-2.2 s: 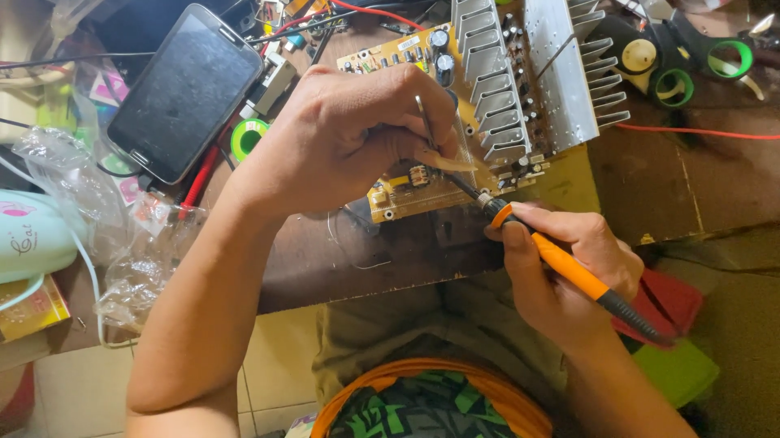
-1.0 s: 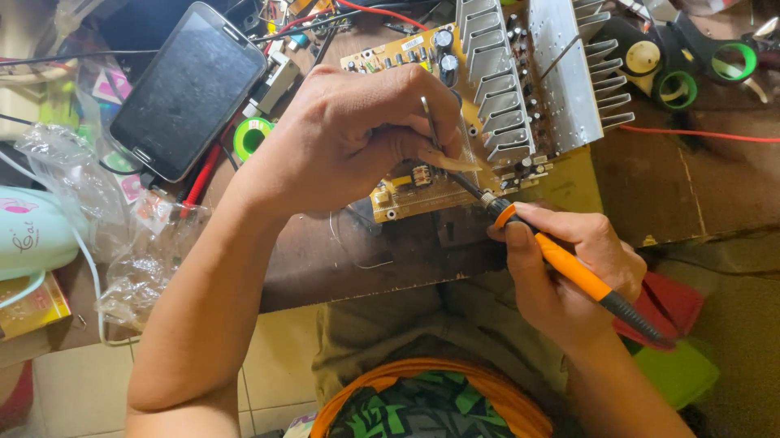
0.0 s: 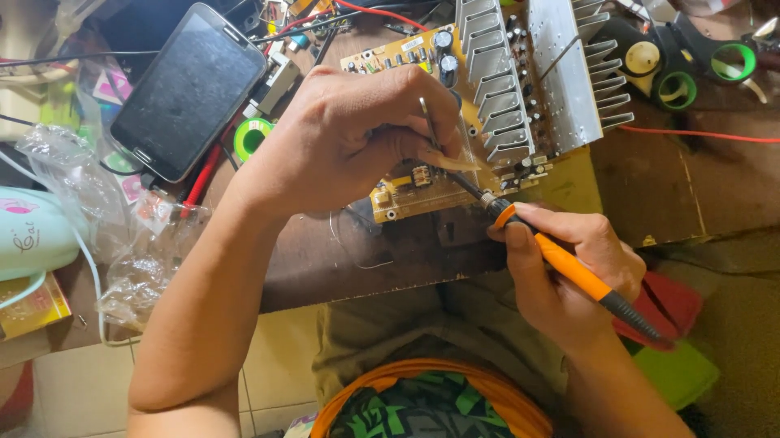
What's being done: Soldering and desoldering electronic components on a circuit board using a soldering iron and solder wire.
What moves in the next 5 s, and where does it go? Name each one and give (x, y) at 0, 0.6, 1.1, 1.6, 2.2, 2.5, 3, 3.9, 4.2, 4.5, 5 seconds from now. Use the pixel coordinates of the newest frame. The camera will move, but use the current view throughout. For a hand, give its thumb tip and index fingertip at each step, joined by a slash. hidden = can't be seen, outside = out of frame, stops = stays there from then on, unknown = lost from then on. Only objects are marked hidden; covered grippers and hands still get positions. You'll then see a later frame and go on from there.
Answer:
orange and black soldering iron: (557, 255) (585, 272) (592, 273) (577, 262) (591, 259) (648, 244) (612, 248) (538, 260) stops
left hand: (422, 128)/(443, 141) (419, 125)/(441, 140) (411, 130)/(439, 141) (412, 128)/(437, 141) (418, 130)/(436, 137) (395, 131)/(434, 143) (400, 134)/(431, 144) (390, 134)/(434, 146) (387, 134)/(433, 140) (395, 133)/(430, 144) (395, 135)/(433, 141)
right hand: (513, 219)/(498, 216) (565, 245)/(578, 236) (571, 244)/(563, 241) (547, 232)/(554, 223) (566, 244)/(591, 226) (644, 255)/(661, 227) (592, 242)/(606, 240) (503, 232)/(499, 229) stops

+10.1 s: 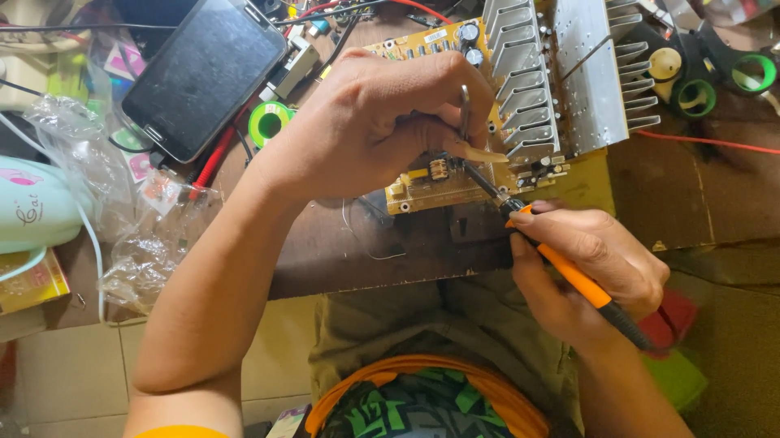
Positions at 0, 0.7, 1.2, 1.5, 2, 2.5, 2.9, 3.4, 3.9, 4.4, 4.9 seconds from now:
orange and black soldering iron: (555, 257) (557, 257) (555, 257) (555, 257) (556, 257) (566, 263) (615, 271) (644, 261) stops
left hand: (425, 118)/(466, 134) (413, 125)/(469, 132) (414, 124)/(467, 136) (416, 125)/(465, 137) (416, 120)/(468, 131) (414, 122)/(465, 136) (419, 119)/(468, 133) (425, 116)/(464, 134) (441, 129)/(468, 120) (457, 127)/(465, 122) (445, 128)/(471, 119)
right hand: (519, 230)/(521, 222) (522, 230)/(523, 220) (520, 231)/(521, 222) (519, 230)/(522, 220) (520, 232)/(522, 221) (536, 236)/(539, 228) (592, 260)/(607, 245) (637, 269)/(650, 246) stops

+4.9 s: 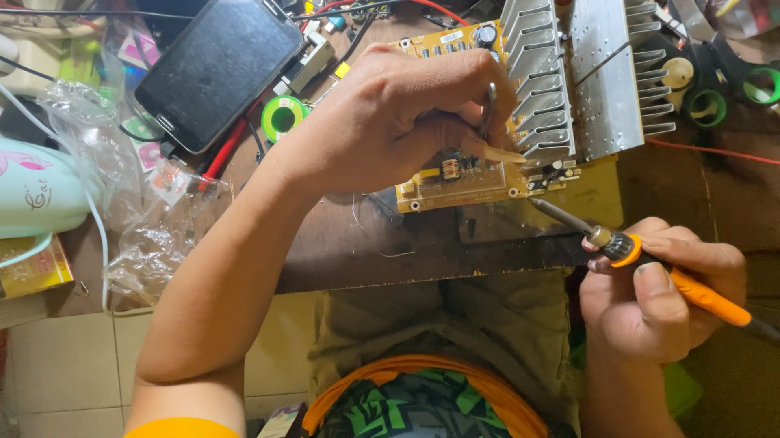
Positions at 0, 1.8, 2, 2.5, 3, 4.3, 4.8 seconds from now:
orange and black soldering iron: (652, 263) (664, 251) (664, 248) (685, 241) (700, 248) (633, 286) (620, 274)
metal tweezers: (487, 112) hidden (316, 248) (414, 257) (427, 242) (418, 247) (418, 247)
right hand: (647, 273)/(660, 252) (667, 262)/(675, 236) (674, 263)/(680, 232) (700, 249)/(705, 227) (763, 272)/(730, 240) (654, 308)/(634, 262) (631, 291)/(622, 250)

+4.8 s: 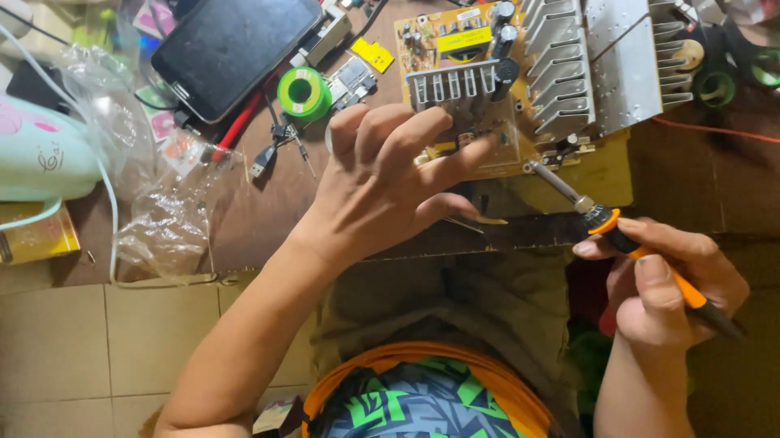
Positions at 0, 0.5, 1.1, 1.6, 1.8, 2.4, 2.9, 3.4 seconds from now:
left hand: (487, 210)/(481, 143) (471, 207)/(465, 150) (471, 214)/(453, 146) (475, 214)/(475, 170) (484, 217)/(477, 167) (340, 147)/(363, 133) (370, 214)/(385, 222) (350, 176)/(359, 187)
right hand: (645, 264)/(635, 227) (654, 259)/(648, 222) (653, 256)/(645, 218) (656, 259)/(641, 223) (659, 261)/(641, 227) (649, 259)/(635, 226) (645, 258)/(634, 224) (620, 249)/(615, 218)

